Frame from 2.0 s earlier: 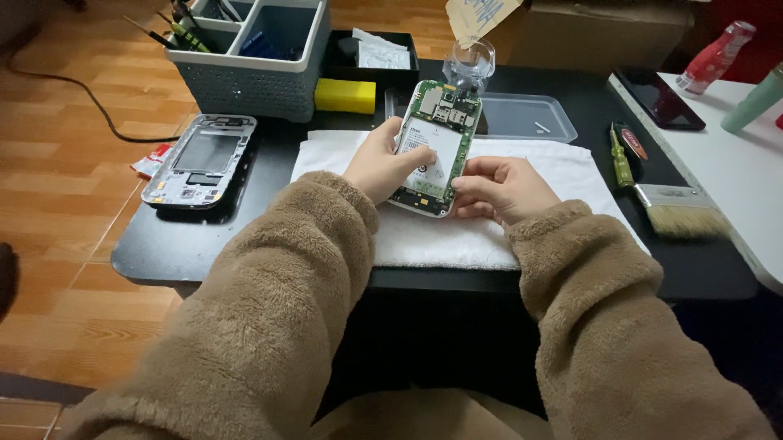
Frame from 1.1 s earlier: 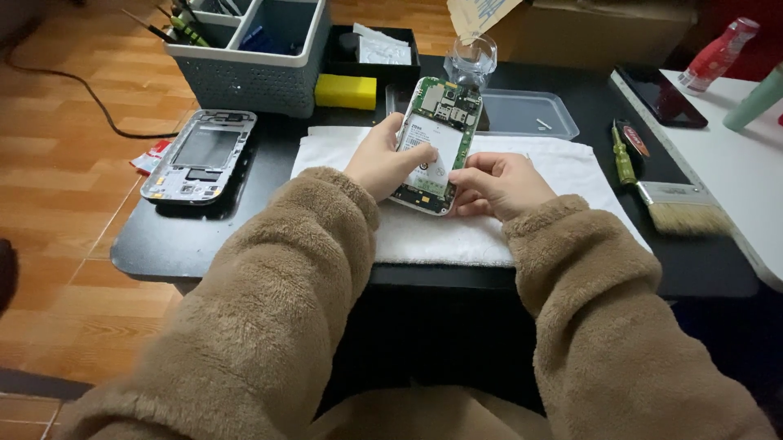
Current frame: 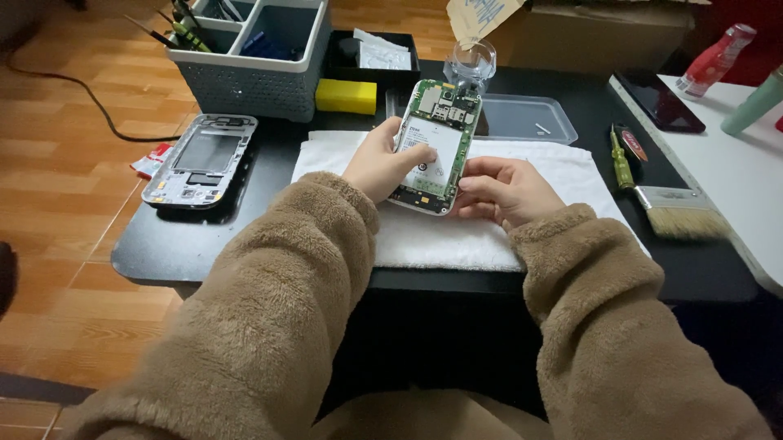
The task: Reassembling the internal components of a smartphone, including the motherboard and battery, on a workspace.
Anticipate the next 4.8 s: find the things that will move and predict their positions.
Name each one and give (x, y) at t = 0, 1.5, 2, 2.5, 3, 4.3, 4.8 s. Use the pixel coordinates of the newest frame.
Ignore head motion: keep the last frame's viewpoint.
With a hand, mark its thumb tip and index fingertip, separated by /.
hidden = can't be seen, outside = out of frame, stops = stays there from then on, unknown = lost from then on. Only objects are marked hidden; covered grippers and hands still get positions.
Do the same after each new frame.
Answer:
opened smartphone with green motherboard and battery: (433, 148) (434, 149) (434, 149) (434, 149) (433, 150) (442, 171) (442, 171)
left hand: (435, 155)/(428, 138) (439, 156)/(431, 140) (439, 156)/(431, 140) (438, 156)/(430, 140) (439, 158)/(430, 142) (452, 159)/(448, 167) (450, 156)/(446, 165)

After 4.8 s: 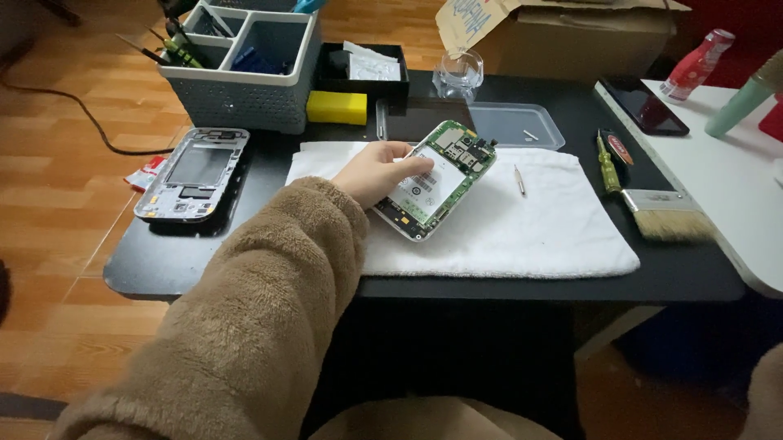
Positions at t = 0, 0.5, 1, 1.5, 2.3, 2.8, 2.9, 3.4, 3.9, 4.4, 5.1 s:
left hand: (442, 165)/(438, 173) (441, 165)/(438, 173) (440, 133)/(434, 166) (439, 159)/(434, 157) (430, 191)/(418, 183) (430, 205)/(427, 192) (430, 204)/(427, 192) (419, 202)/(425, 194) (419, 210)/(425, 188) (413, 209)/(424, 185) (412, 209)/(421, 162)
right hand: (703, 64)/(694, 50) (639, 81)/(621, 60) (499, 146)/(487, 134) (450, 176)/(451, 171) (452, 180)/(454, 172) (470, 171)/(473, 144) (473, 169)/(476, 143) (495, 175)/(496, 168) (483, 175)/(486, 165) (494, 167)/(498, 167) (525, 188)/(506, 169)

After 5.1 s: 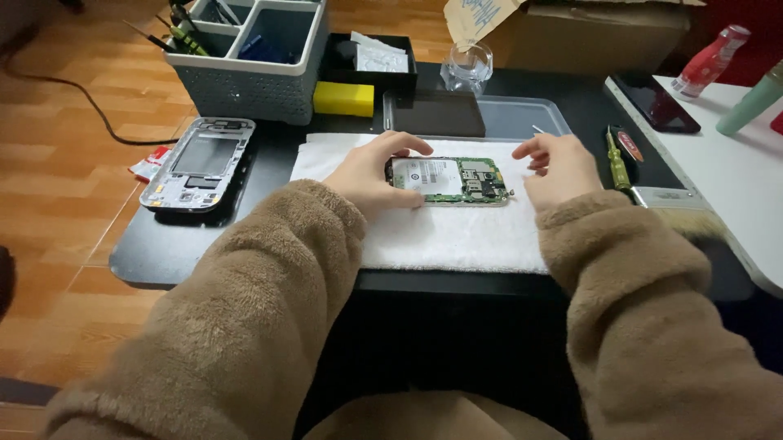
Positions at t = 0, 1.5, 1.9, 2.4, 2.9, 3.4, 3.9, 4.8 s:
opened smartphone with green motherboard and battery: (447, 181) (422, 177) (427, 179) (434, 179) (431, 180) stops
thin metal screwdriver bit: hidden (417, 166) (430, 172) (452, 173) (440, 175) (439, 181) stops
left hand: (421, 200)/(431, 153) (421, 210)/(420, 144) (417, 211)/(419, 144) (422, 193)/(416, 144) (420, 202)/(416, 148) (419, 204)/(414, 151) (409, 210)/(418, 147) (412, 206)/(416, 140)
right hand: (535, 182)/(516, 162) (412, 169)/(410, 165) (432, 162)/(426, 159) (448, 168)/(445, 167) (436, 168)/(445, 173) (430, 160)/(457, 181) (432, 166)/(453, 179) (431, 170)/(442, 177)

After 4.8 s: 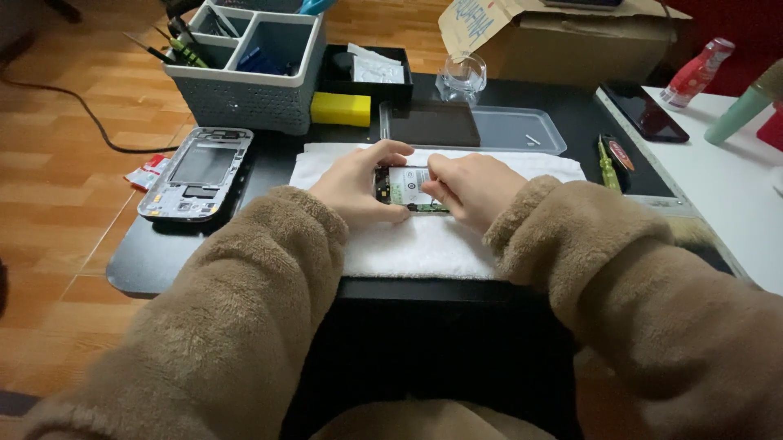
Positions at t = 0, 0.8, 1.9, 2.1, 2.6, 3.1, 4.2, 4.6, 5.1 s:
opened smartphone with green motherboard and battery: (423, 191) (416, 183) (416, 181) (415, 182) (415, 181) (420, 181) (443, 184) stops
thin metal screwdriver bit: (433, 194) (427, 189) (427, 189) (427, 189) (427, 190) (430, 190) (540, 137) (528, 149) (517, 152)
left hand: (409, 215)/(413, 151) (404, 188)/(405, 149) (416, 203)/(405, 158) (416, 204)/(405, 159) (417, 201)/(407, 158) (418, 201)/(408, 150) (450, 182)/(439, 188) (455, 130)/(452, 133) (464, 123)/(464, 120)
right hand: (428, 181)/(439, 187) (430, 176)/(427, 180) (427, 175)/(415, 161) (422, 167)/(418, 162) (420, 175)/(417, 166) (433, 179)/(423, 167) (530, 143)/(527, 136) (505, 147)/(514, 140) (498, 149)/(502, 147)

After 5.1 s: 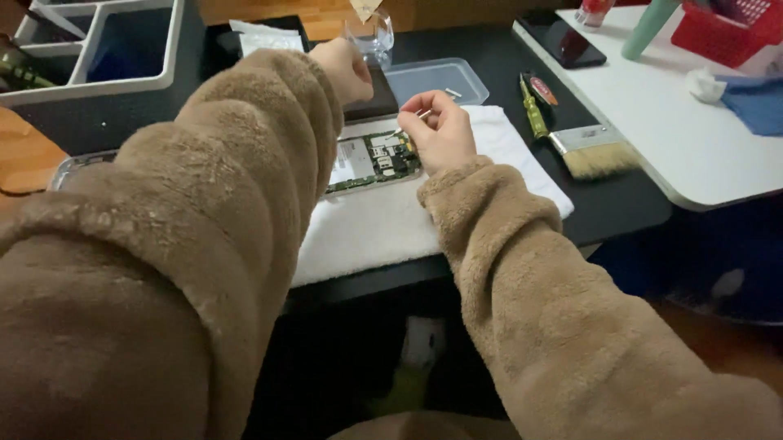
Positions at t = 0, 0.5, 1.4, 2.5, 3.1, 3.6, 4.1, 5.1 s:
thin metal screwdriver bit: (422, 115) (401, 127) (427, 117) (381, 156) (371, 166) (367, 170) hidden hidden
left hand: (367, 91)/(368, 87) (375, 94)/(381, 97) (295, 136)/(309, 122) (275, 158)/(288, 150) (260, 164)/(281, 155) stops
right hand: (401, 116)/(406, 112) (395, 117)/(386, 112) (411, 116)/(407, 117) (363, 155)/(378, 165) (358, 163)/(381, 178) (366, 173)/(373, 180) (337, 161)/(376, 183) (353, 170)/(346, 164)

